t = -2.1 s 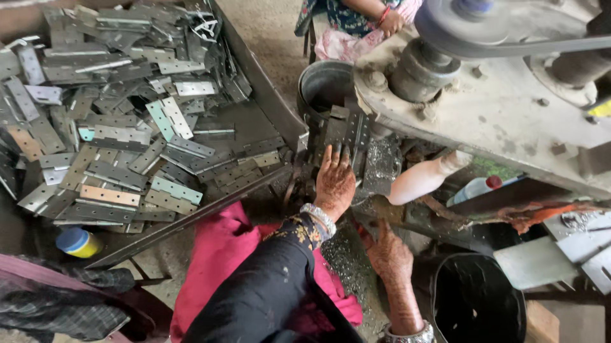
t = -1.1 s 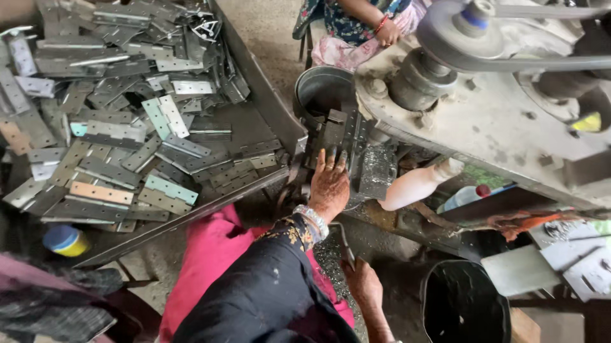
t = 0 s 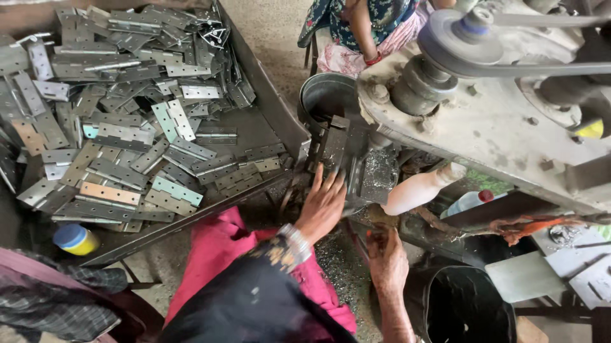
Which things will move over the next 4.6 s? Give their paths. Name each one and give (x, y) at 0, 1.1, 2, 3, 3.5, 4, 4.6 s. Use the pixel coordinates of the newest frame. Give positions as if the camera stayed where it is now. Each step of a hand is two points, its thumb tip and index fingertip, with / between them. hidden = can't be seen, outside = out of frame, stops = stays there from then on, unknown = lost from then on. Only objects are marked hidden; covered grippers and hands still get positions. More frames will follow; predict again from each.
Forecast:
metal lever handle with red grip: (361, 246) (353, 259) (354, 245) (349, 259) (355, 255) (353, 246) (353, 235)
dark steel hinge: (351, 177) (351, 167) (352, 156) (349, 152) (360, 140) (346, 144) (346, 144)
grey steel hinge: (239, 180) (239, 180) (239, 180) (239, 180) (239, 180) (221, 181) (339, 168)
left hand: (349, 199)/(344, 179) (352, 189)/(346, 175) (350, 175)/(347, 162) (350, 176)/(346, 164) (357, 162)/(355, 152) (223, 177)/(219, 169) (338, 184)/(338, 169)
right hand: (368, 239)/(382, 230) (349, 263)/(358, 267) (355, 255)/(361, 261) (349, 260)/(354, 268) (347, 264)/(356, 266) (364, 236)/(373, 226) (354, 236)/(366, 228)

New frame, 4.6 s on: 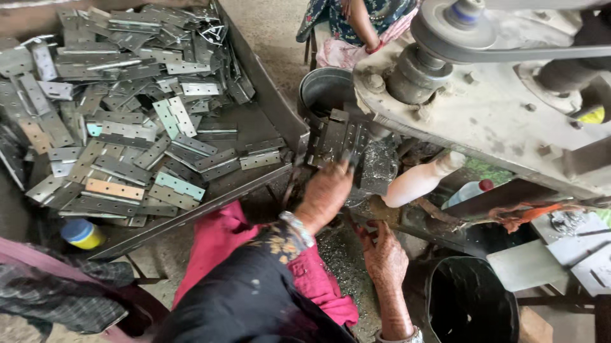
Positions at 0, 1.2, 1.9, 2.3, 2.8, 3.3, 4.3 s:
metal lever handle with red grip: (359, 232) (352, 249) (357, 242) (356, 239) (366, 245) (362, 246) (351, 255)
grey steel hinge: (344, 164) (348, 163) (348, 150) (350, 142) (351, 172) (352, 173) (344, 162)
left hand: (344, 181)/(343, 166) (351, 180)/(347, 167) (351, 175)/(350, 162) (352, 168)/(350, 154) (352, 198)/(346, 182) (357, 186)/(351, 185) (349, 185)/(342, 171)
right hand: (360, 233)/(371, 224) (352, 256)/(364, 263) (357, 257)/(364, 261) (355, 258)/(365, 263) (377, 239)/(384, 229) (358, 247)/(372, 239) (345, 259)/(355, 266)

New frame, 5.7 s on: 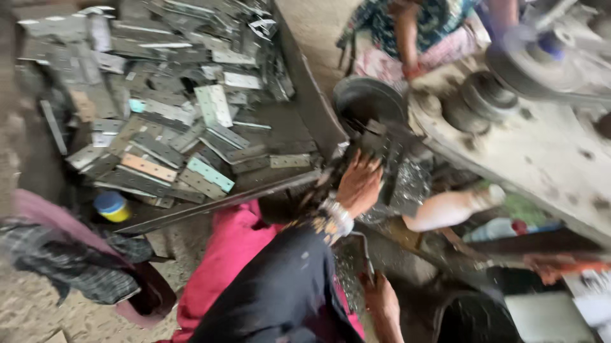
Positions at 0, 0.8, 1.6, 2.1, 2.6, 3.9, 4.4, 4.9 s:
metal lever handle with red grip: (369, 270) (379, 245) (401, 270) (401, 270) (401, 270) (368, 276) (368, 269) (371, 266)
grey steel hinge: (390, 152) (388, 150) (388, 150) (388, 150) (388, 150) (389, 145) (392, 135) hidden
steel hinge with holes: (292, 148) (291, 141) (401, 228) (413, 231) (405, 232) (380, 177) (382, 161) (390, 151)
left hand: (376, 185)/(372, 175) (287, 148)/(288, 145) (396, 227)/(396, 219) (401, 233)/(400, 230) (387, 227)/(389, 225) (377, 191)/(375, 179) (379, 182)/(377, 171) (386, 172)/(384, 158)
right hand: (362, 276)/(371, 275) (389, 248)/(395, 241) (400, 237)/(392, 233) (395, 241)/(397, 225) (406, 242)/(400, 232) (360, 271)/(372, 273) (359, 273)/(371, 275) (360, 270)/(374, 270)

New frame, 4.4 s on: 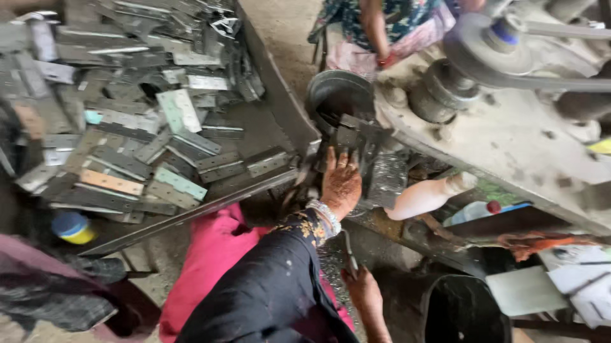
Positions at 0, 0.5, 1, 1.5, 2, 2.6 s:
metal lever handle with red grip: (352, 264) (354, 260) (360, 256) (358, 245) (353, 255) (356, 249)
steel hinge with holes: (355, 155) (362, 145) (367, 177) (352, 177) (352, 168) (358, 158)
left hand: (356, 177)/(354, 166) (362, 166)/(359, 153) (364, 196)/(366, 188) (350, 204)/(346, 192) (352, 190)/(349, 177) (353, 183)/(350, 171)
right hand: (345, 268)/(357, 269) (345, 265)/(359, 264) (366, 243)/(377, 234) (355, 248)/(372, 235) (346, 265)/(358, 267) (353, 265)/(363, 259)

